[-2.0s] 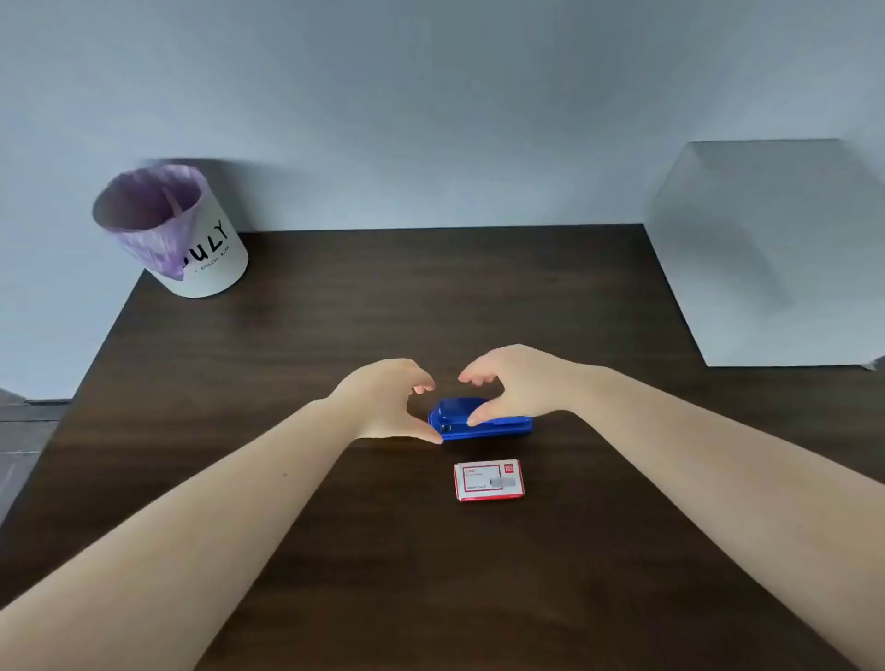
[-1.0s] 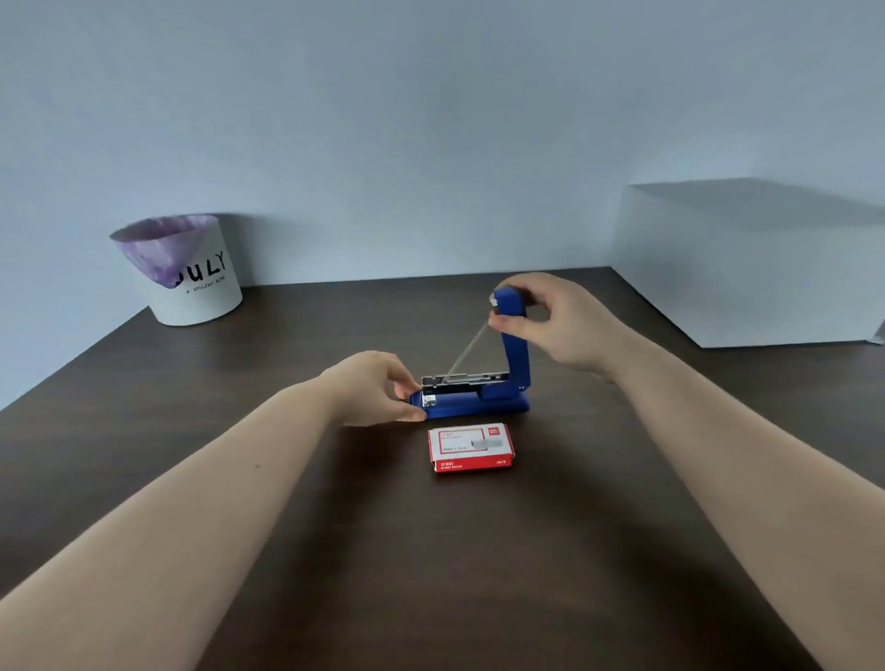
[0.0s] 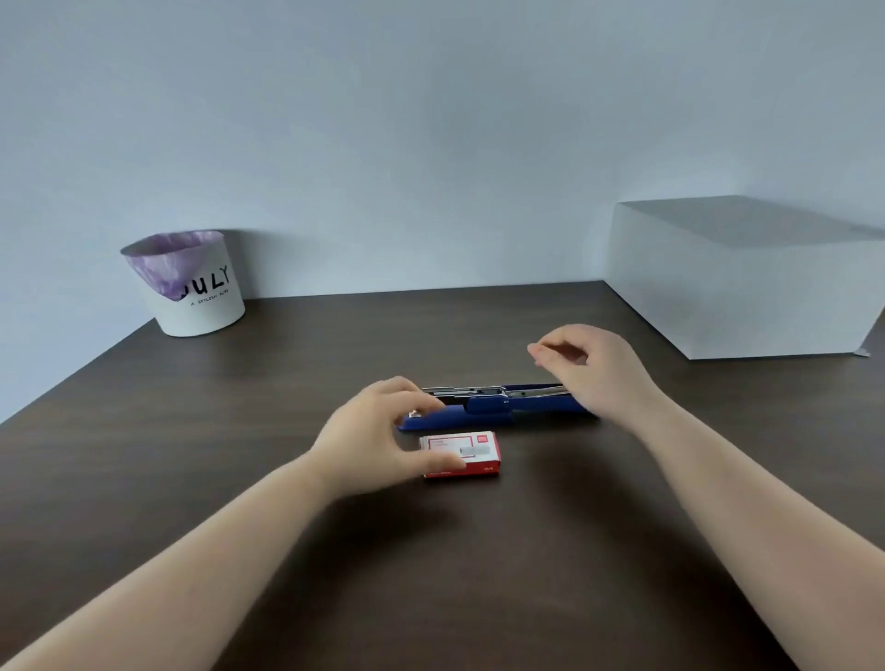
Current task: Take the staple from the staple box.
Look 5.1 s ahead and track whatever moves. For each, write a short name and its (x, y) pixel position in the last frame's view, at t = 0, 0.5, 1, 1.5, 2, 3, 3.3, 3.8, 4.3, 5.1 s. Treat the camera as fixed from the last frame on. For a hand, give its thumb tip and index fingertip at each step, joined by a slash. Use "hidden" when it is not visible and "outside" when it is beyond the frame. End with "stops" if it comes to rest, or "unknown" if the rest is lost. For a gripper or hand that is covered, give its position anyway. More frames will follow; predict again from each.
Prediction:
red and white staple box: (460, 454) (466, 413) (452, 399) (440, 405) (448, 404) (436, 391) (437, 399) (440, 408) (434, 413) (454, 444)
strip of metal staples: hidden hidden hidden hidden hidden (509, 389) (498, 390) (490, 405) (490, 405) (508, 405)
left hand: (465, 464)/(449, 411) (475, 437)/(465, 398) (456, 420)/(445, 386) (441, 425)/(436, 384) (452, 425)/(448, 384) (436, 410)/(428, 375) (440, 419)/(432, 384) (447, 430)/(438, 391) (446, 436)/(440, 396) (458, 456)/(456, 411)
right hand: (533, 345)/(533, 354) (490, 392)/(468, 397) (499, 401)/(481, 373) (498, 405)/(481, 392) (483, 393)/(502, 395) (504, 394)/(492, 357) (490, 403)/(478, 365) (475, 416)/(469, 382) (477, 418)/(467, 408) (500, 412)/(482, 407)

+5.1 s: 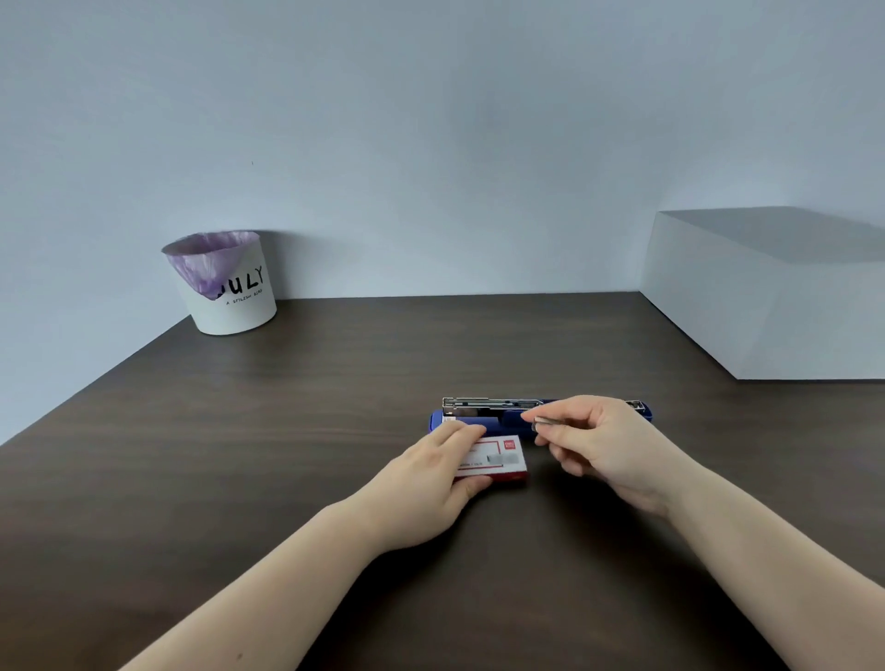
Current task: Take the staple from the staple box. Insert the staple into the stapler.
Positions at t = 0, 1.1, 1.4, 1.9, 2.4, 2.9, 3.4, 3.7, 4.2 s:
strip of metal staples: (548, 421) (514, 400) (506, 394) (502, 396) (478, 401) (468, 402) hidden hidden hidden
left hand: (495, 472)/(492, 424) (423, 388)/(433, 379) (457, 431)/(461, 405) (460, 432)/(455, 417) (459, 433)/(454, 416) (460, 433)/(449, 419) (459, 432)/(447, 419) (455, 435)/(444, 420) (455, 438)/(439, 429)
right hand: (538, 427)/(520, 422) (522, 377)/(512, 369) (491, 403)/(477, 390) (490, 405)/(479, 387) (503, 390)/(497, 385) (485, 402)/(483, 391) (504, 376)/(505, 375) (570, 438)/(572, 416) (559, 381)/(542, 345)

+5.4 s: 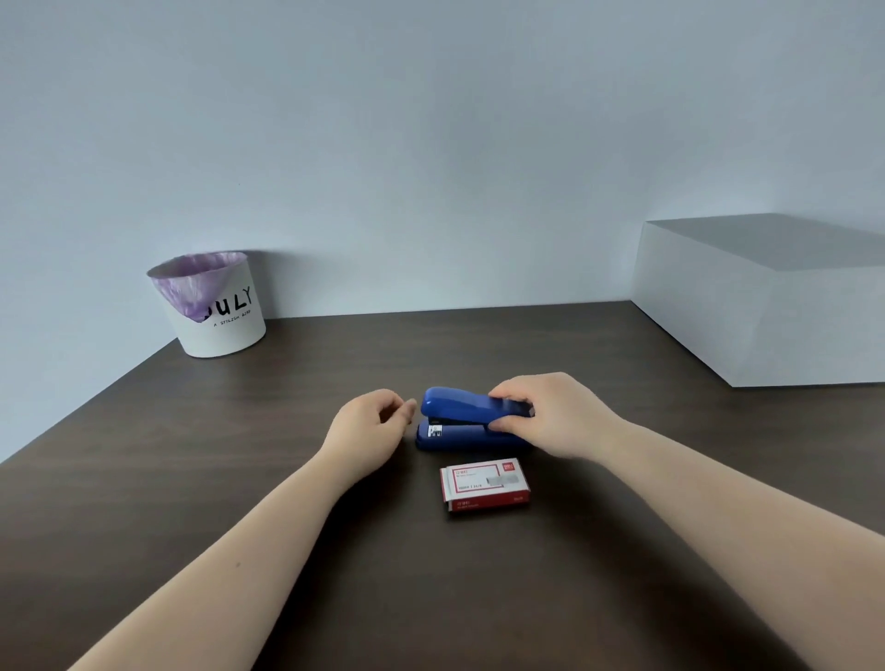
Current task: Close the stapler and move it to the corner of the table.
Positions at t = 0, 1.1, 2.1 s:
blue stapler: (477, 419) (625, 311) (628, 297)
left hand: (410, 403)/(408, 420) (510, 342)/(497, 359) (522, 339)/(507, 353)
right hand: (489, 419)/(484, 397) (632, 307)/(637, 312) (647, 309)/(650, 296)

